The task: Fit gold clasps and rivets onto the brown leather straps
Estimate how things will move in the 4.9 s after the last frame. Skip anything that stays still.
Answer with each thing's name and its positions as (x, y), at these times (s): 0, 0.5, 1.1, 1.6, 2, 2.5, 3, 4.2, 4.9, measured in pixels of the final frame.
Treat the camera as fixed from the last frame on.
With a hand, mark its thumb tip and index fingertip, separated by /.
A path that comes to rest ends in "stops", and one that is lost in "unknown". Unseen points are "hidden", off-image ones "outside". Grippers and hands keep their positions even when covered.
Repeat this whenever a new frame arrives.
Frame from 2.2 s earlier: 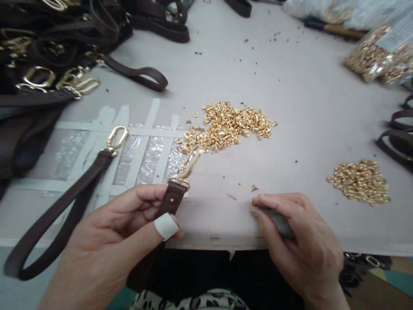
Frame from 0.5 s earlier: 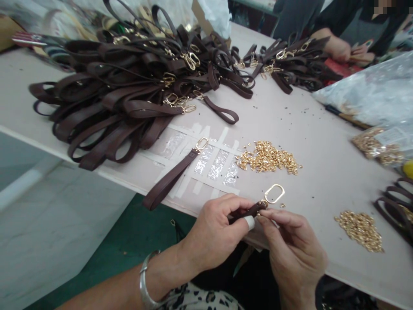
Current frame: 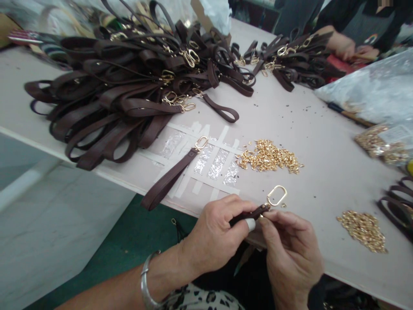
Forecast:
brown leather strap with gold clasp: (250, 215) (251, 221) (257, 226) (259, 228) (270, 237) (335, 254) hidden hidden hidden
small gold rivet cap: (261, 217) (260, 223) (265, 226) (270, 230) (274, 233) (331, 218) hidden hidden hidden
left hand: (247, 222)/(267, 218) (243, 227)/(266, 218) (266, 230)/(268, 231) (262, 233)/(262, 236) (280, 238)/(284, 232) unknown
right hand: (264, 222)/(275, 217) (264, 221)/(284, 205) (264, 237)/(271, 218) (262, 246)/(263, 231) (253, 253)/(260, 226) (340, 244)/(322, 231) unknown

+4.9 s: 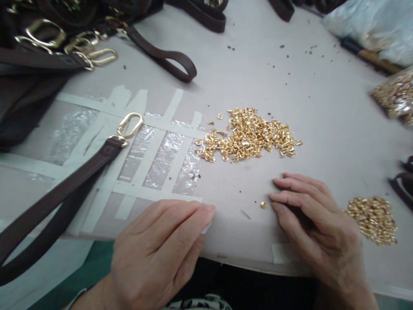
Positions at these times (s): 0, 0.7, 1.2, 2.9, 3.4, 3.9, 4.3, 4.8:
brown leather strap with gold clasp: (65, 196) (65, 196) (65, 196) (65, 196) (86, 155) (134, 306) outside (200, 303)
small gold rivet post: (263, 205) (264, 202) hidden hidden hidden (209, 290) (189, 303) hidden
left hand: (198, 227)/(212, 214) (201, 230)/(218, 218) (266, 209)/(271, 216) (236, 221)/(249, 196) (69, 173)/(104, 153) outside/(195, 287) outside outside/(234, 304)
right hand: (278, 206)/(271, 199) (277, 212)/(267, 207) (265, 212)/(259, 211) unknown

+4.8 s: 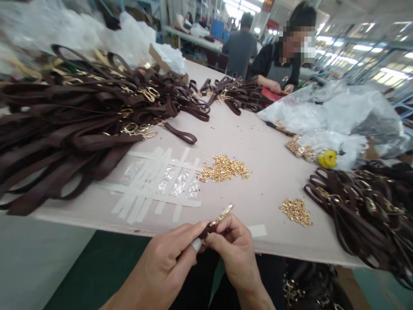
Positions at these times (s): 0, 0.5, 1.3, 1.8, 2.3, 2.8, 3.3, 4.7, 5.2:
brown leather strap with gold clasp: (206, 232) (218, 219) (217, 224) (218, 226) (219, 230) (219, 236) (221, 249) (225, 244) (226, 244)
left hand: (198, 242)/(219, 223) (214, 226)/(221, 213) (224, 233)/(227, 224) (222, 232)/(231, 222) (219, 237)/(231, 228) (228, 241)/(228, 239) (223, 256)/(228, 249) (231, 250)/(236, 241) (225, 246)/(231, 246)
right hand: (208, 236)/(221, 236) (269, 215)/(268, 210) (283, 206)/(283, 203) (231, 234)/(233, 230) (232, 234)/(238, 226) (234, 238)/(245, 220) (224, 260)/(226, 243) (231, 251)/(229, 237) (225, 257)/(227, 238)

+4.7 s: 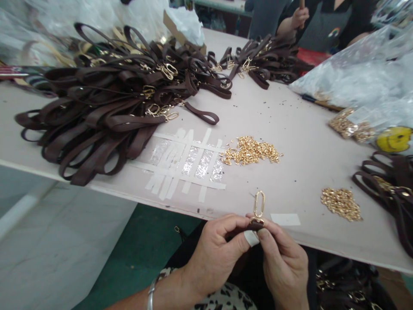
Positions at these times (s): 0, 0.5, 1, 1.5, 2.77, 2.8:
brown leather strap with gold clasp: (253, 228) (254, 228) (249, 234) (243, 242) (228, 230) (227, 232)
left hand: (261, 236)/(266, 227) (253, 231)/(260, 232) (259, 217)/(266, 223) (255, 213)/(260, 237) (250, 202)/(246, 218) (249, 204)/(245, 220)
right hand: (259, 235)/(256, 222) (252, 240)/(255, 223) (261, 223)/(257, 208) (260, 221)/(251, 210) (255, 201)/(246, 198) (255, 202)/(246, 199)

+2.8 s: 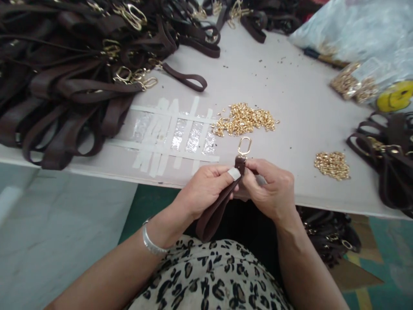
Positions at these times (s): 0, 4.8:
brown leather strap with gold clasp: (221, 200) (216, 159)
left hand: (243, 172)/(238, 187) (225, 166)/(223, 147)
right hand: (248, 171)/(239, 168) (328, 219)/(328, 205)

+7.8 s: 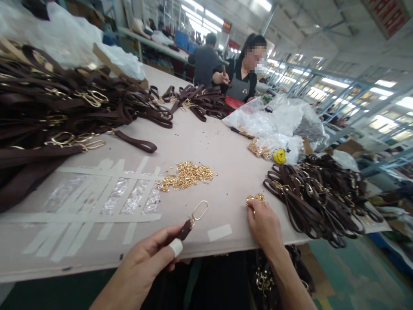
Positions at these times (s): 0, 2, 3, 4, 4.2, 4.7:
brown leather strap with gold clasp: (183, 233) (191, 251) hidden hidden hidden hidden
brown leather strap with gold clasp: hidden hidden (76, 148) (82, 232) (126, 261) (140, 287)
left hand: (182, 238)/(186, 229) (184, 269)/(190, 256) (73, 148)/(70, 147) (111, 187)/(129, 200) (148, 214)/(159, 221) (168, 232)/(179, 247)

